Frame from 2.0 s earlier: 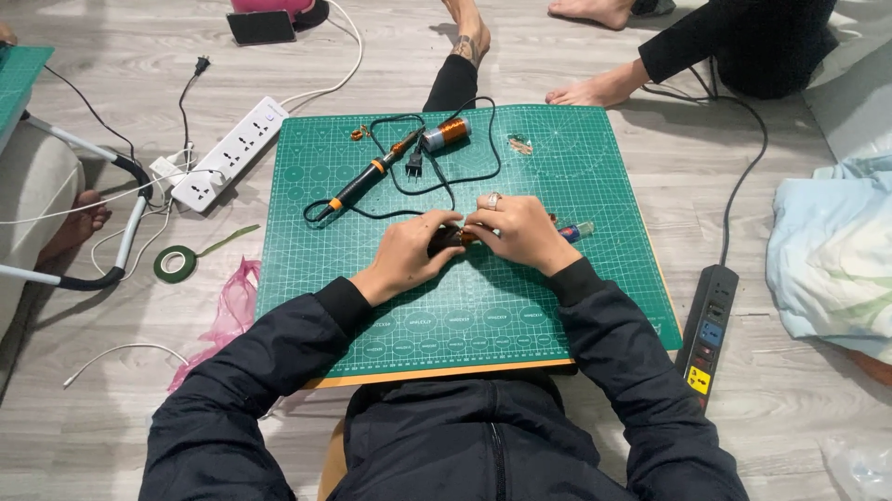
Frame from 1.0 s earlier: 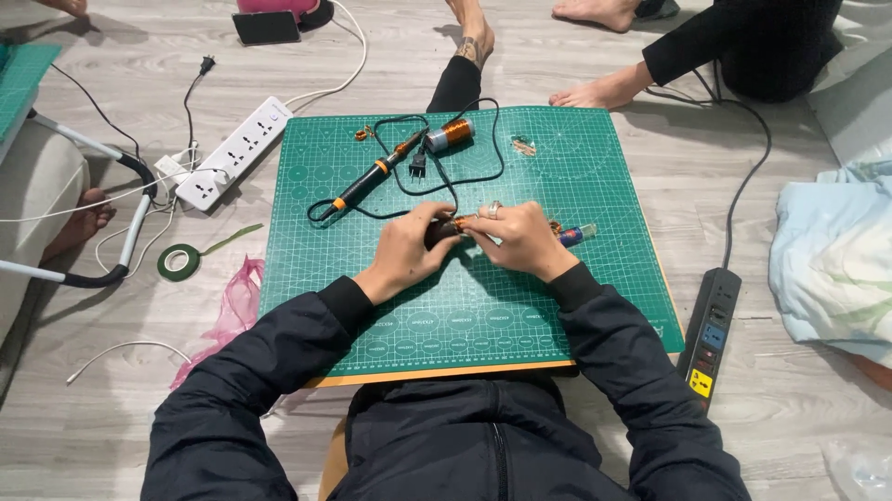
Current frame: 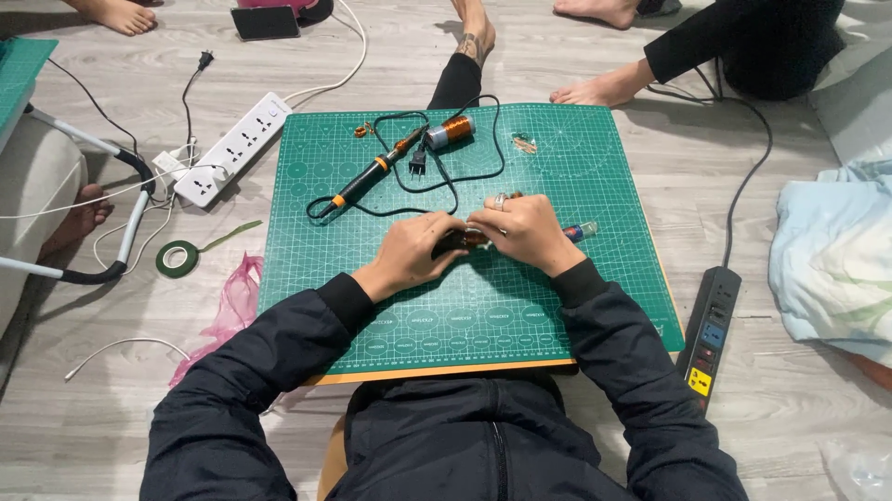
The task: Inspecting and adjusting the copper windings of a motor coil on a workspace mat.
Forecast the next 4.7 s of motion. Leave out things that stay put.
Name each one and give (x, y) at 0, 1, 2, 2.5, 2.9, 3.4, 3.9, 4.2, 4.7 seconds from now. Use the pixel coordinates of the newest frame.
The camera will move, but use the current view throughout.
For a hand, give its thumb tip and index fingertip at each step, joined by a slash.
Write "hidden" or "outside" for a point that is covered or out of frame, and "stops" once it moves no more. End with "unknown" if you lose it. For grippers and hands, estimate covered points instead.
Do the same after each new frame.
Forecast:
dark motor rotor with copper windings: (461, 239) (464, 244) (456, 227) (462, 240) (450, 217) (449, 216) (450, 223) stops
left hand: (460, 247)/(464, 229) (466, 252)/(466, 231) (461, 237)/(460, 216) (459, 250)/(465, 222) (454, 228)/(456, 207) (452, 220)/(460, 206) (460, 233)/(458, 217) (456, 230)/(455, 220) (452, 239)/(452, 227)
right hand: (471, 216)/(476, 219) (482, 221)/(473, 214) (483, 227)/(474, 233) (474, 212)/(472, 214) (466, 224)/(459, 230) (469, 230)/(463, 232) (469, 232)/(465, 234) stops

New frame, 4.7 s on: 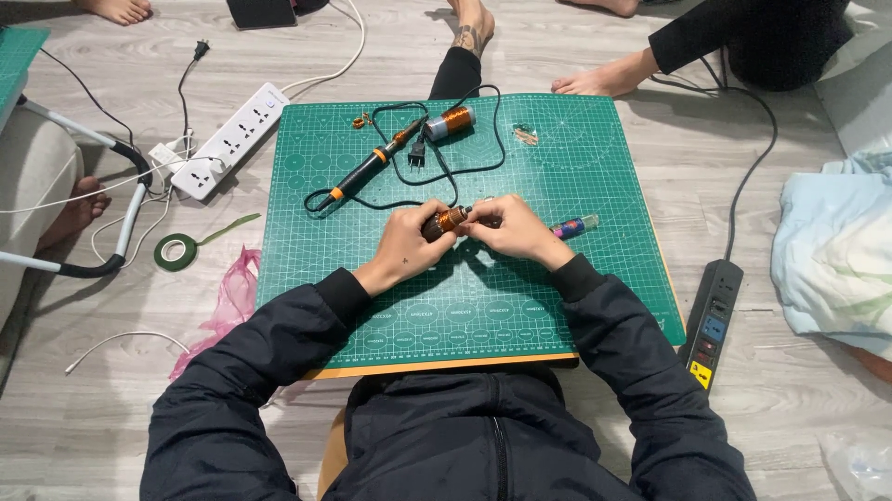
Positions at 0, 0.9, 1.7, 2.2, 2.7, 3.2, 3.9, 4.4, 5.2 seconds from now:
dark motor rotor with copper windings: (446, 220) (447, 225) (441, 219) (434, 214) (432, 212) (425, 209) (416, 201) (430, 222) (391, 187)
small loop of copper wire: hidden hidden (465, 212) (467, 210) (474, 203) (484, 191) stops
left hand: (451, 233)/(452, 221) (451, 236)/(448, 225) (445, 231)/(446, 220) (443, 224)/(442, 219) (442, 222)/(440, 219) (434, 217)/(436, 213) (430, 206)/(429, 205) (445, 222)/(441, 218) (406, 183)/(408, 187)
right hand: (467, 231)/(464, 235) (469, 230)/(461, 222) (465, 223)/(463, 204) (463, 221)/(471, 204) (474, 199)/(482, 193) (486, 183)/(487, 166) (494, 194)/(490, 179) (489, 185)/(496, 176) (486, 188)/(480, 174)

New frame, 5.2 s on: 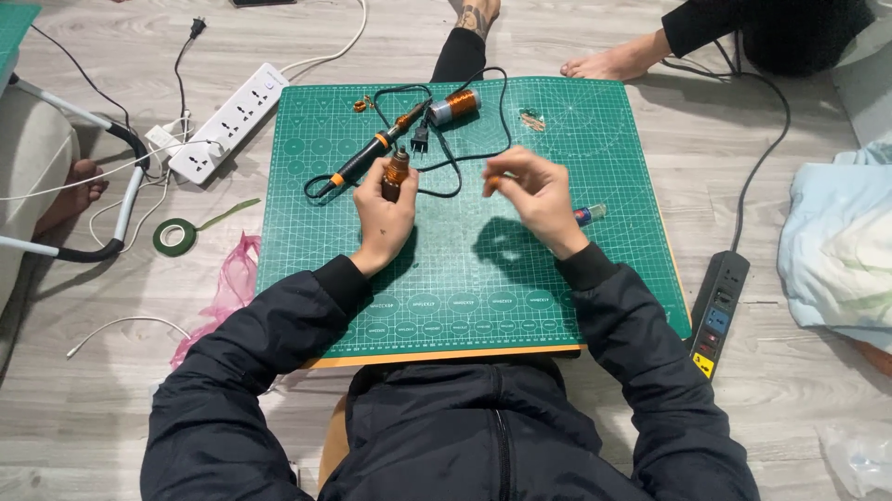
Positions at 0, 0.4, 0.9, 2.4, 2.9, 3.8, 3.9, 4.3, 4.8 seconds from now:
dark motor rotor with copper windings: (394, 174) (401, 187) (394, 195) (377, 157) (370, 156) (302, 128) (302, 129) (301, 124) (279, 114)
small loop of copper wire: (495, 181) (511, 167) (500, 183) hidden hidden hidden hidden hidden hidden
left hand: (410, 170)/(411, 174) (421, 178)/(416, 183) (416, 183)/(410, 189) (392, 159)/(393, 160) (386, 153)/(387, 155) (318, 123)/(324, 132) (318, 123)/(322, 131) (317, 120)/(322, 126) (294, 111)/(293, 118)
right hand: (493, 177)/(486, 161) (514, 160)/(504, 156) (503, 177)/(495, 175) (538, 137)/(540, 125) (544, 140)/(565, 147) (533, 160)/(537, 147) (533, 161)/(536, 148) (548, 158)/(538, 155) (571, 150)/(552, 149)

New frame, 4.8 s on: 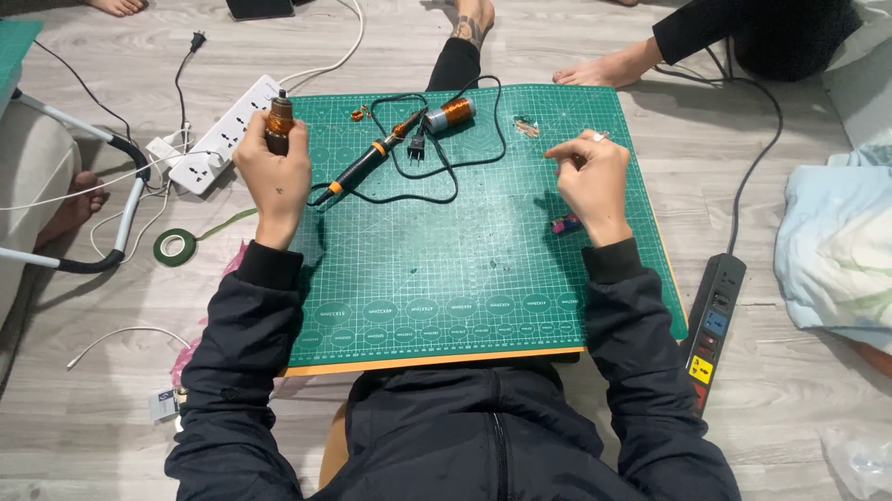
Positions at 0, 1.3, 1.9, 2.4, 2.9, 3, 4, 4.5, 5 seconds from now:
dark motor rotor with copper windings: (279, 122) (408, 188) (408, 192) (410, 190) (413, 190) (413, 190) (418, 184) (462, 218) (451, 210)
small loop of copper wire: hidden (589, 171) (589, 171) (589, 171) (589, 171) (589, 171) (589, 171) (651, 232) (627, 223)
left hand: (293, 119)/(293, 126) (420, 200)/(418, 210) (421, 203)/(416, 217) (419, 202)/(417, 210) (427, 201)/(423, 204) (427, 201)/(424, 204) (431, 187)/(433, 188) (456, 230)/(453, 205) (461, 216)/(457, 198)
right hand: (566, 155)/(547, 154) (517, 467)/(596, 489) (523, 481)/(583, 487) (641, 115)/(671, 112) (611, 137)/(618, 142) (613, 137)/(621, 142) (451, 200)/(445, 181) (470, 192)/(469, 189) (466, 192)/(473, 195)

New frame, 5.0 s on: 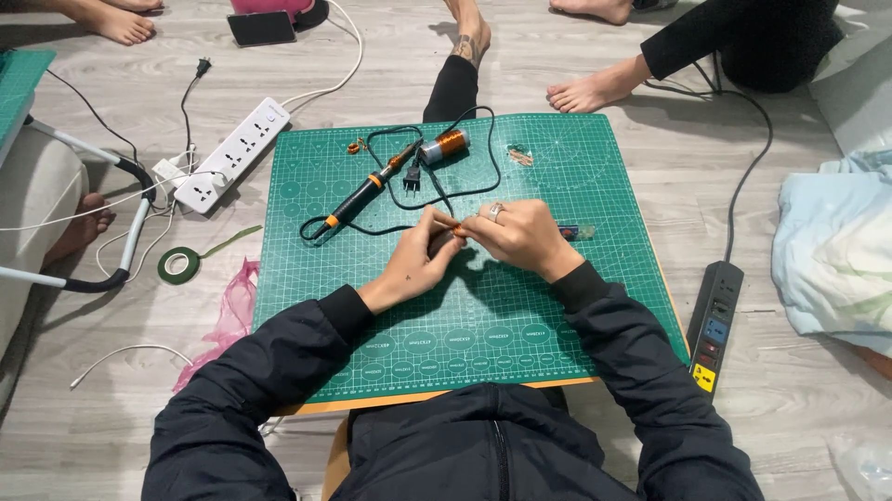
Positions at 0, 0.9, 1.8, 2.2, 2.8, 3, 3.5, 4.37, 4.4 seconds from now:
dark motor rotor with copper windings: (449, 238) (465, 260) (457, 244) (449, 244) (458, 241) (473, 262) (464, 251) (437, 216) (437, 216)
small loop of copper wire: (621, 251) (580, 237) hidden hidden hidden hidden hidden hidden hidden
left hand: (459, 242)/(455, 225) (465, 268)/(457, 224) (461, 249)/(456, 235) (463, 249)/(460, 230) (458, 247)/(457, 233) (474, 269)/(473, 253) (471, 258)/(469, 228) (436, 215)/(431, 208) (435, 215)/(430, 209)
right hand: (463, 221)/(470, 223) (469, 220)/(474, 222) (475, 234)/(469, 238) (465, 224)/(467, 227) (486, 230)/(474, 231) (482, 240)/(478, 234) (470, 225)/(481, 230) stops

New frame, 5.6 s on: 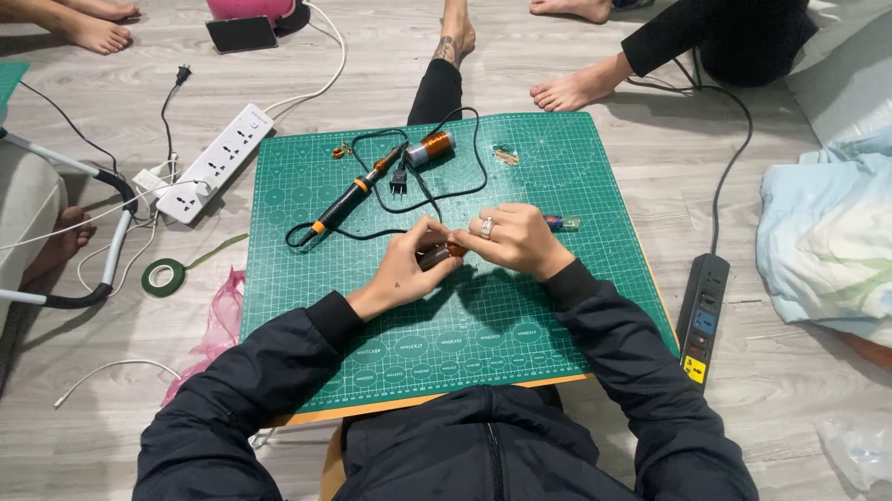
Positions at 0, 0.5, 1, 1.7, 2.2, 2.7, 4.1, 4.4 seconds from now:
dark motor rotor with copper windings: (443, 252) (425, 215) (420, 217) (400, 203) (398, 202) (396, 201) (465, 273) (438, 227)
left hand: (460, 257)/(454, 235) (430, 220)/(419, 209) (425, 219)/(420, 211) (398, 203)/(405, 206) (395, 202)/(402, 205) (391, 203)/(399, 206) (467, 279)/(465, 261) (437, 233)/(433, 222)
right hand: (458, 229)/(461, 236) (449, 223)/(444, 229) (449, 235)/(442, 231) (457, 226)/(437, 227) (473, 228)/(442, 238) (490, 210)/(469, 234) (497, 199)/(464, 202) (501, 194)/(473, 199)

